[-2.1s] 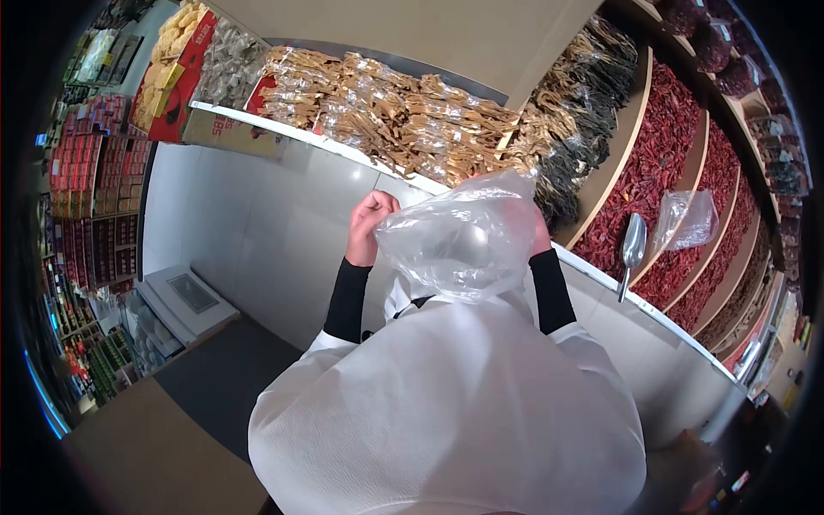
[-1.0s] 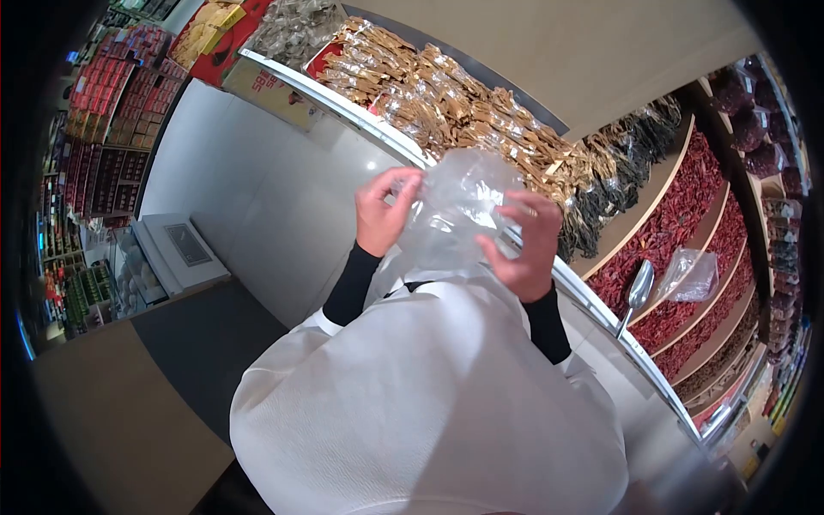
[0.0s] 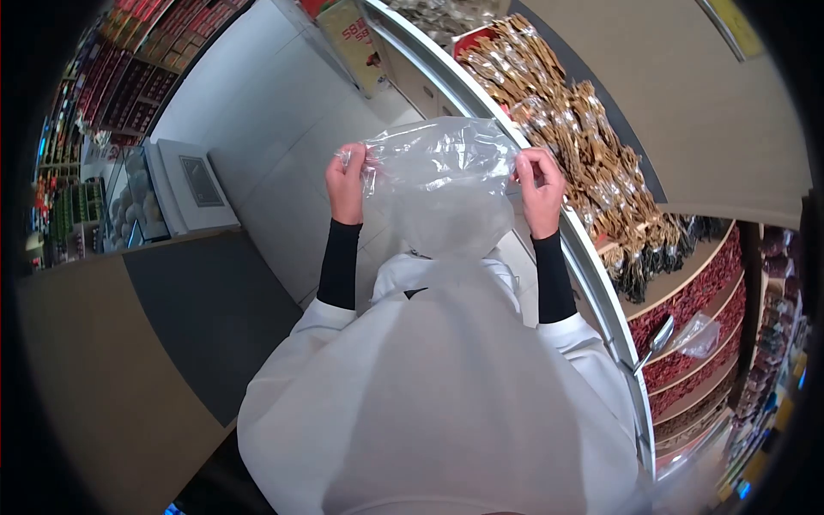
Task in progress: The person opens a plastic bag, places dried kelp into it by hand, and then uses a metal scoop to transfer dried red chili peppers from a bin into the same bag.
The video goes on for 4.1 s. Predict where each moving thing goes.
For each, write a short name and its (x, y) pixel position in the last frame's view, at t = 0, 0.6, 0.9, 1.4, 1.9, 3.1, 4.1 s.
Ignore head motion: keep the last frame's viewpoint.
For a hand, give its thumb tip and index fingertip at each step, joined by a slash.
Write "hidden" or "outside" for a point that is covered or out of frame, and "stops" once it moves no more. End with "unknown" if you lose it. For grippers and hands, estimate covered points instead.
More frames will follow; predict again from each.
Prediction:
large clear plastic bag: (444, 180) (440, 106) (488, 78) outside outside outside outside
left hand: (362, 149)/(371, 151) (454, 75)/(452, 53) (487, 30)/(480, 33) outside outside outside (542, 359)/(533, 360)
right hand: (521, 160)/(519, 162) (494, 58)/(496, 64) (554, 49)/(559, 44) (550, 124)/(554, 125) (445, 243)/(445, 243) (359, 299)/(357, 295) (468, 393)/(465, 390)

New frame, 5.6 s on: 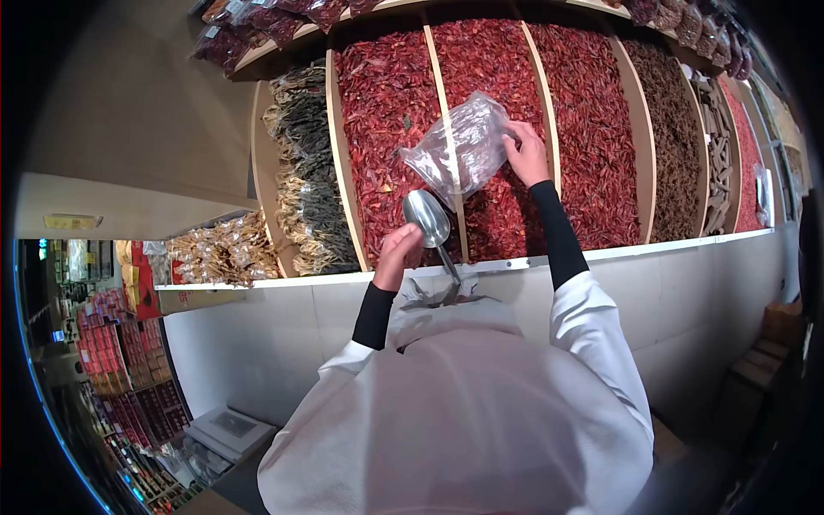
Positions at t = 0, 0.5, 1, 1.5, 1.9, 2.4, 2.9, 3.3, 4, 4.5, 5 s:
small clear plastic bag: (460, 145) (426, 197) (396, 231) (412, 244) (401, 253) (391, 261) (409, 276) (379, 274) (355, 269) (323, 252) (321, 226)
metal scoop: (430, 224) (430, 224) (430, 224) (430, 224) (430, 224) (430, 224) (430, 224) (430, 224) (432, 225) (429, 200) (420, 179)
left hand: (416, 230)/(412, 248) (417, 223)/(407, 215) (371, 245)/(379, 241) (371, 256)/(385, 251) (364, 265)/(365, 282) (370, 262)/(378, 275) (371, 266)/(376, 276) (334, 260)/(339, 271) (306, 258)/(309, 270) (267, 248)/(274, 257) (278, 223)/(280, 233)
right hand: (507, 138)/(507, 126) (430, 266)/(422, 244) (432, 266)/(443, 250) (447, 243)/(452, 242) (445, 257)/(445, 256) (442, 270)/(446, 267) (459, 271)/(463, 271) (444, 275)/(444, 276) (442, 257)/(439, 271) (424, 232)/(419, 240) (414, 208)/(411, 219)

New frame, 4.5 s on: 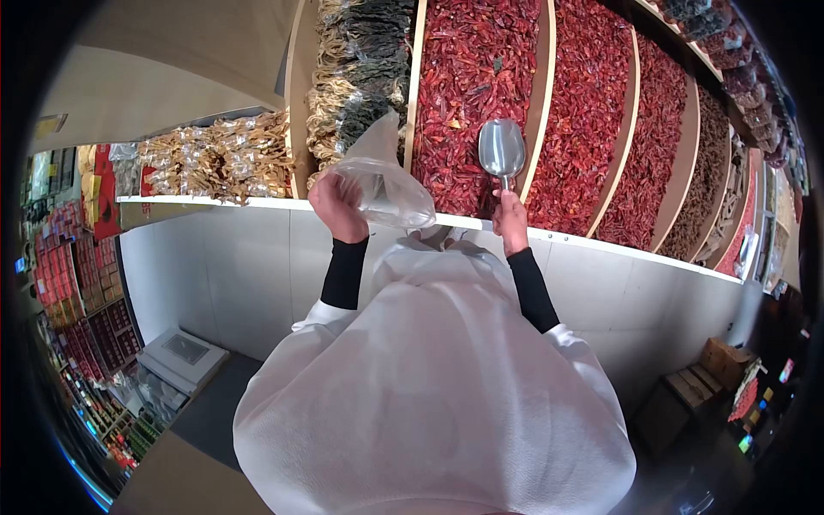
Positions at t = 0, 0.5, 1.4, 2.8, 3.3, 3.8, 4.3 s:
small clear plastic bag: (381, 183) (380, 149) (400, 155) (404, 157) (398, 158) (394, 166) (400, 175)
metal scoop: (502, 153) (485, 122) (488, 158) (494, 190) (461, 183) (458, 188) (462, 207)
left hand: (329, 170)/(337, 184) (354, 139)/(356, 153) (391, 154)/(399, 162) (435, 144)/(444, 148) (431, 160)/(439, 168) (418, 159)/(430, 166) (439, 166)/(450, 173)
right hand: (505, 191)/(493, 195) (496, 159)/(487, 169) (500, 197)/(491, 209) (528, 224)/(521, 242) (496, 204)/(500, 211) (502, 212)/(510, 214) (503, 229)/(511, 228)

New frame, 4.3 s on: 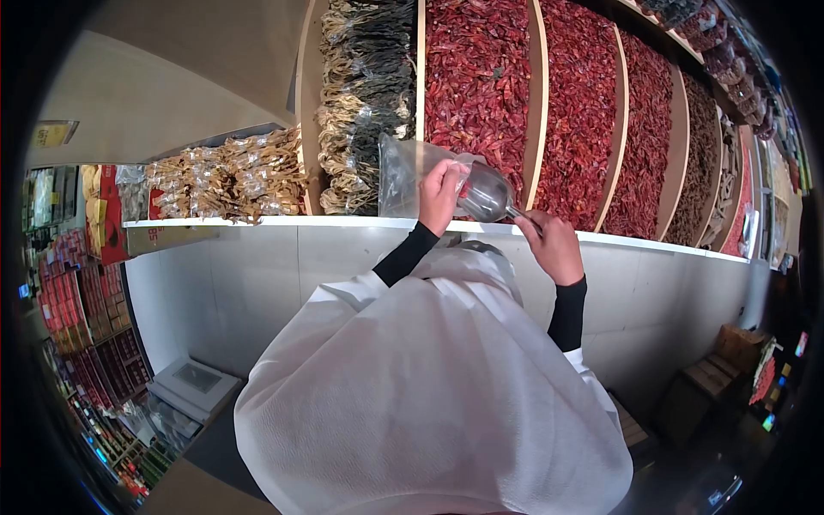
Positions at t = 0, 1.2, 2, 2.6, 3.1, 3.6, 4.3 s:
small clear plastic bag: (417, 178) (422, 185) (431, 187) (438, 183) (433, 184) (464, 187) (481, 182)
metal scoop: (485, 194) (501, 175) (504, 162) (512, 164) (506, 191) (513, 197) (520, 188)
left hand: (454, 166)/(464, 174) (423, 167)/(436, 172) (429, 167)/(443, 172) (437, 160)/(450, 166) (457, 160)/(470, 164) (472, 173)/(484, 181) (444, 163)/(457, 165)
right hand: (520, 220)/(527, 220) (521, 205)/(523, 205) (519, 200)/(509, 200) (531, 207)/(521, 212) (553, 219)/(543, 224) (554, 217)/(556, 214) (539, 225)/(539, 231)

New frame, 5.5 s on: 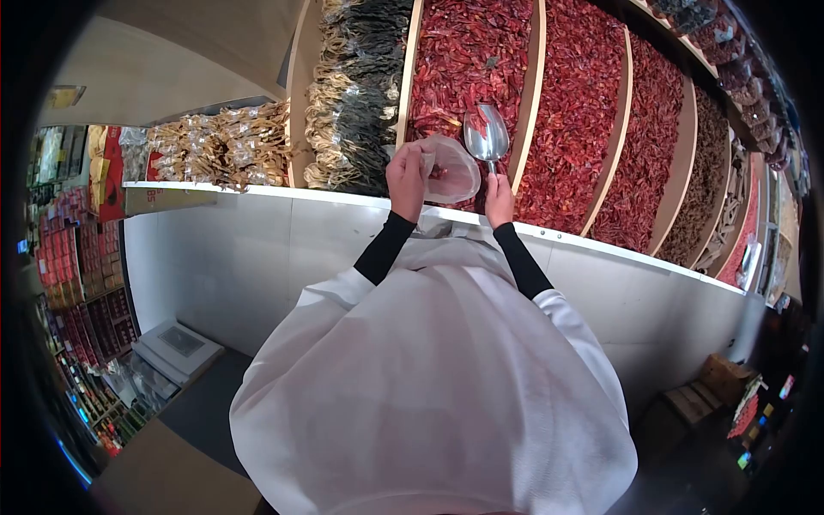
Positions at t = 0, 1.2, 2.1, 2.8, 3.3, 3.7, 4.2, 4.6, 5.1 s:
metal scoop: (487, 136) (501, 142) (490, 181) (501, 167) (491, 154) (492, 128) (482, 117) (479, 111) (477, 108)
left hand: (413, 146)/(430, 152) (414, 142)/(419, 156) (435, 154)/(445, 167) (415, 157)/(423, 163) (403, 149)/(411, 158) (411, 157)/(416, 165) (407, 159)/(408, 174) (412, 160)/(414, 173) (418, 161)/(420, 175)
right hand: (492, 174)/(492, 179) (514, 189)/(504, 194) (541, 205)/(543, 208) (548, 196)/(550, 202) (511, 190)/(508, 200) (495, 165)/(498, 170) (488, 151)/(493, 154) (486, 145)/(488, 149) (484, 143)/(484, 147)

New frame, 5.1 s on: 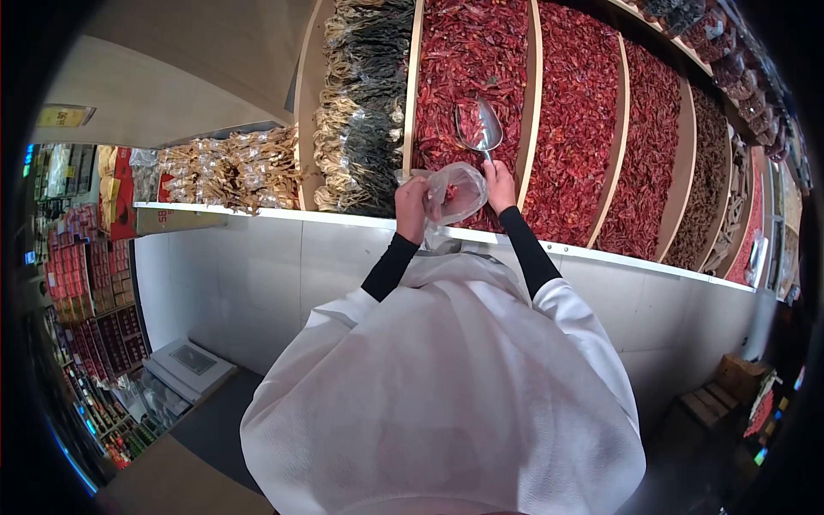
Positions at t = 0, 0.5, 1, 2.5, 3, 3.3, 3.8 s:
small clear plastic bag: (452, 196) (453, 198) (454, 195) (438, 205) (436, 200) (439, 201) (428, 202)
metal scoop: (479, 127) (479, 126) (486, 140) (479, 216) (488, 209) (496, 185) (474, 165)
left hand: (424, 184)/(427, 196) (424, 187)/(427, 199) (425, 183)/(427, 197) (455, 197)/(457, 208) (417, 181)/(427, 191) (410, 178)/(419, 188) (403, 185)/(409, 194)
right hand: (487, 162)/(488, 165) (487, 159)/(487, 163) (496, 182)/(496, 180) (506, 229)/(514, 232) (536, 236)/(539, 228) (525, 215)/(528, 217) (489, 195)/(494, 196)

